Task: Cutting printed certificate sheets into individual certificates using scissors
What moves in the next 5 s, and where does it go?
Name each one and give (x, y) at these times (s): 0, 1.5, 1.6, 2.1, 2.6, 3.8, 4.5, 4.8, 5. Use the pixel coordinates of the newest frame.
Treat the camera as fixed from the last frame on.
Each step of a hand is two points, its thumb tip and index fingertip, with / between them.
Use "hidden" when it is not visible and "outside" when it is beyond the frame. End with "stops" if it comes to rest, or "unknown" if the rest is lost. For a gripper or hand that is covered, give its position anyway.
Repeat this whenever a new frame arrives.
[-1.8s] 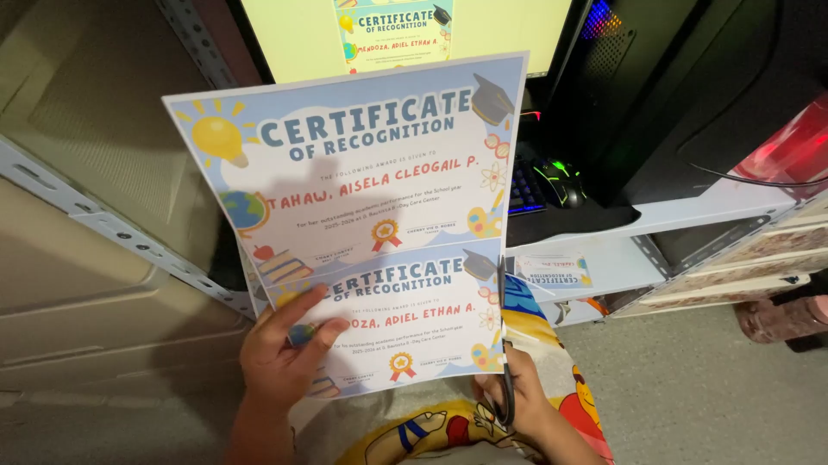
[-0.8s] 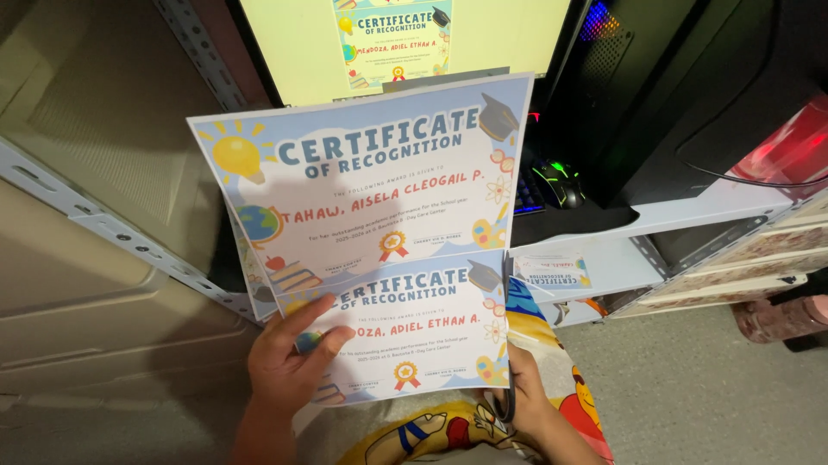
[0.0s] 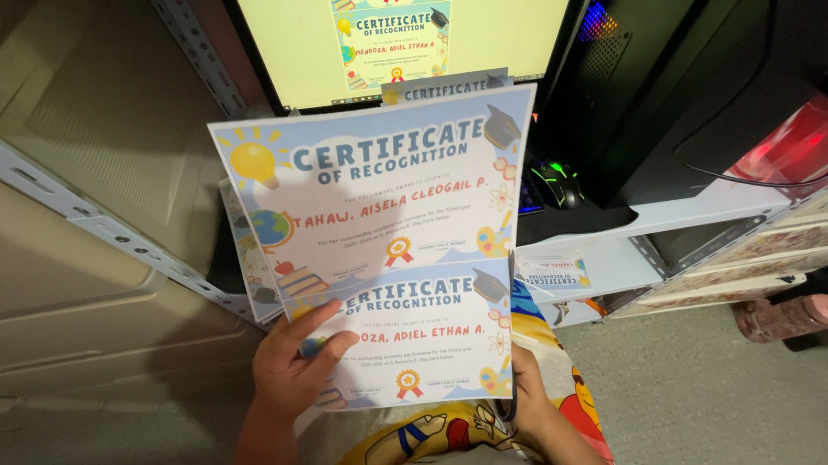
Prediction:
printed sheet with two certificates: (399, 271) (389, 284) (394, 280) (396, 296) (398, 297) (403, 302) (408, 309) (414, 313) (415, 314)
black-handled scissors: (512, 346) (505, 354) (505, 357) (508, 352) (509, 353) (512, 339) (515, 328) stops
left hand: (346, 340)/(333, 311) (337, 321)/(322, 284) (338, 309)/(329, 275) (329, 327)/(318, 305) (333, 332)/(323, 309) (337, 335)/(330, 313) (343, 340)/(337, 318) (348, 343)/(345, 324) (349, 343)/(345, 324)
right hand: (480, 372)/(467, 343) (472, 382)/(461, 352) (473, 385)/(462, 355) (475, 377)/(464, 352) (481, 375)/(467, 347) (477, 367)/(464, 356) (481, 360)/(468, 347) (488, 357)/(472, 347) (491, 355)/(475, 346)

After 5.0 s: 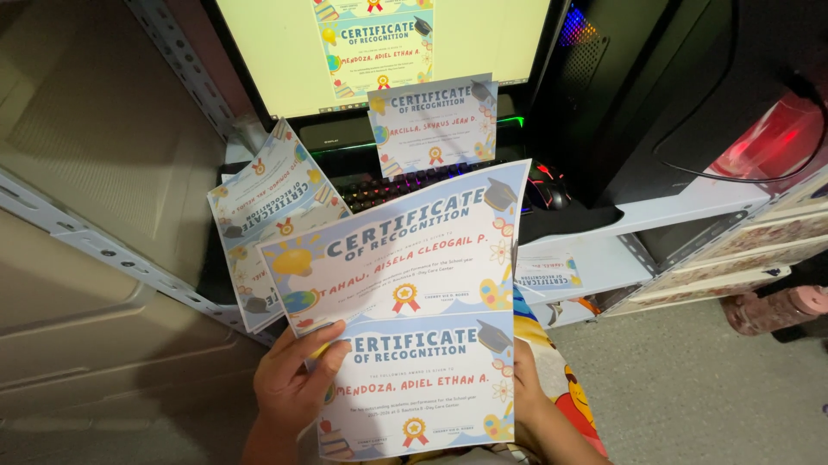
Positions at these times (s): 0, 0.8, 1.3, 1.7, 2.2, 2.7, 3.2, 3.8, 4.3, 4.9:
printed sheet with two certificates: (406, 318) (409, 320) (410, 322) (412, 325) (414, 328) (414, 328) (413, 329) (417, 334) (419, 334) (423, 339)
black-handled scissors: (510, 324) (517, 317) (517, 318) (519, 323) (523, 317) (524, 305) (523, 301) (530, 288) (531, 286) (536, 280)
left hand: (342, 349)/(336, 330) (344, 350)/(339, 332) (344, 352)/(340, 332) (347, 355)/(343, 335) (349, 357)/(346, 337) (349, 356)/(345, 338) (349, 357)/(344, 338) (353, 361)/(351, 341) stops
right hand: (483, 357)/(467, 348) (486, 358)/(470, 346) (487, 353)/(471, 332) (492, 361)/(475, 336) (492, 356)/(477, 338) (491, 351)/(476, 336) (485, 351)/(474, 339) (495, 341)/(481, 330) (494, 341)/(480, 329) (499, 336)/(489, 332)

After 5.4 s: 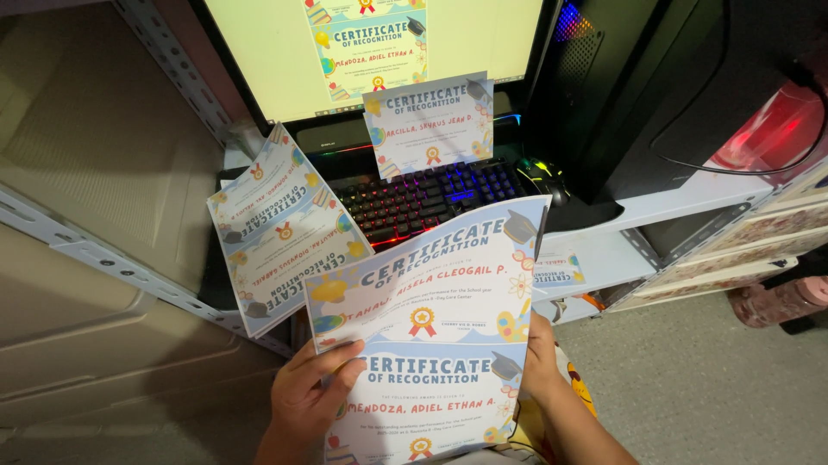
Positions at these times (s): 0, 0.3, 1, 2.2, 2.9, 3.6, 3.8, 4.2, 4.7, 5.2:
printed sheet with two certificates: (422, 341) (423, 345) (411, 328) (411, 295) (371, 341) (341, 309) (340, 307) (339, 313) (310, 266) (344, 284)
black-handled scissors: (534, 279) (540, 270) (525, 264) (581, 235) (520, 297) (492, 309) (495, 304) (498, 302) (462, 353) (475, 326)
left hand: (358, 367)/(355, 346) (360, 370)/(358, 349) (347, 356)/(342, 336) (304, 346)/(319, 260) (301, 352)/(297, 317) (394, 345)/(391, 325) (386, 342)/(395, 343) (383, 347)/(384, 337) (362, 315)/(354, 309) (383, 320)/(391, 325)
right hand: (494, 332)/(486, 330) (499, 329)/(503, 341) (509, 307)/(489, 298) (524, 256)/(534, 261) (472, 310)/(467, 300) (443, 337)/(450, 340) (449, 328)/(461, 329) (456, 334)/(463, 334) (457, 393)/(450, 393) (469, 340)/(455, 361)

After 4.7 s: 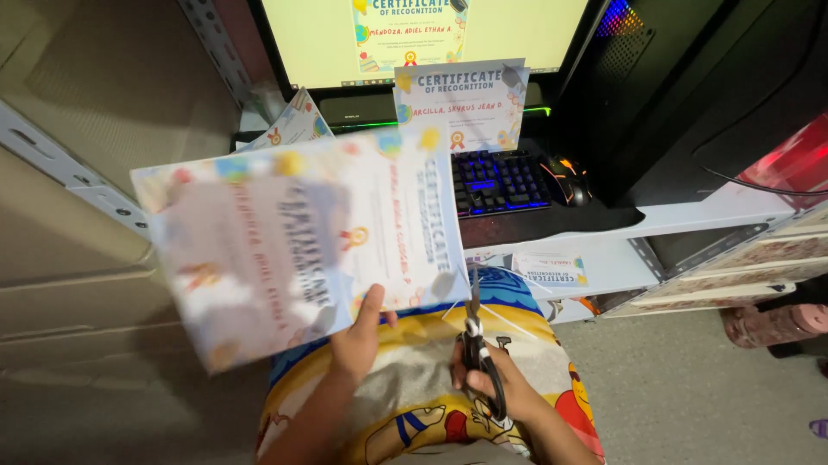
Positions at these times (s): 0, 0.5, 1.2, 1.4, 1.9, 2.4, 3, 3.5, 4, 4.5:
printed sheet with two certificates: (330, 235) (359, 257) (363, 266) (368, 267) (331, 247) (294, 240) stops
black-handled scissors: (475, 338) (488, 313) (515, 305) (511, 308) (501, 329) (476, 339) stops
left hand: (378, 290)/(370, 283) (395, 298)/(402, 304) (375, 310)/(374, 300) (378, 323)/(386, 322) (348, 299)/(379, 332) (345, 309)/(366, 312) (350, 315)/(355, 310) (351, 316)/(365, 321) stops
right hand: (468, 376)/(458, 376) (481, 326)/(464, 346) (498, 342)/(502, 332) (494, 341)/(501, 333) (510, 365)/(478, 334) (491, 387)/(453, 349) (489, 380)/(459, 347) stops

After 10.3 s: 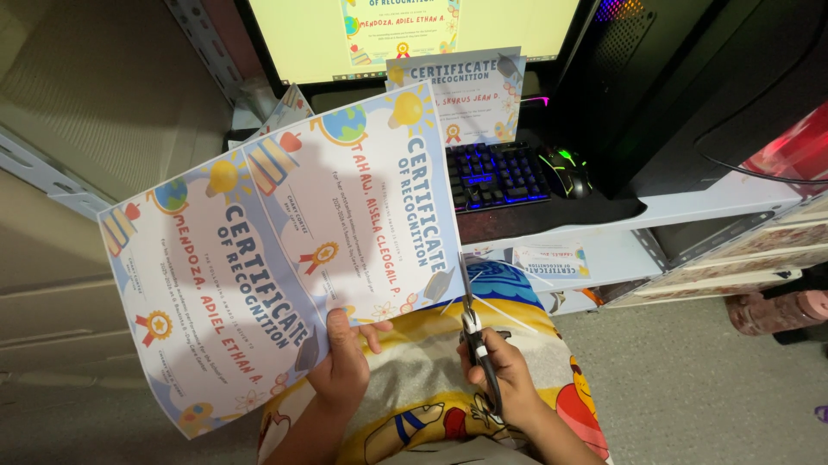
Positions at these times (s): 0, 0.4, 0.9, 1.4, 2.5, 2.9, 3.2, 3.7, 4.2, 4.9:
printed sheet with two certificates: (283, 253) (284, 253) (283, 254) (295, 259) (308, 263) (318, 268) (319, 266) (319, 266) (328, 271) (334, 273)
black-handled scissors: (474, 333) (473, 333) (472, 333) (476, 333) (481, 331) (483, 329) (485, 329) (484, 329) (489, 328) (491, 329)
left hand: (344, 324)/(345, 311) (345, 323)/(348, 316) (346, 320)/(344, 312) (351, 328)/(362, 343) (359, 328)/(367, 347) (366, 334)/(373, 346) (366, 331)/(374, 338) (365, 330)/(370, 333) (371, 335)/(380, 338) (373, 335)/(384, 364)
right hand: (475, 371)/(465, 357) (474, 370)/(463, 356) (472, 370)/(464, 356) (477, 372)/(465, 357) (481, 371)/(466, 354) (483, 367)/(466, 350) (485, 368)/(467, 349) (482, 367)/(467, 350) (486, 365)/(467, 345) (474, 354)/(469, 340)

